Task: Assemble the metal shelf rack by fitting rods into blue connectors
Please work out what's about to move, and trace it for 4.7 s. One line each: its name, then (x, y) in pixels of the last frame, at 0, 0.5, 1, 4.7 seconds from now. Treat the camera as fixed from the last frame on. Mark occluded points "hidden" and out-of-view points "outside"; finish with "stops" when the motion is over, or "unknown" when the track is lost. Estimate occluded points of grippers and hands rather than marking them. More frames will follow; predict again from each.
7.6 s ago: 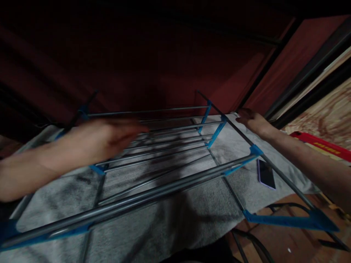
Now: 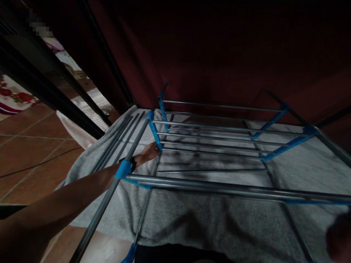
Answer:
metal shelf rack with blue connectors: hidden (213, 148) (213, 150) (223, 156)

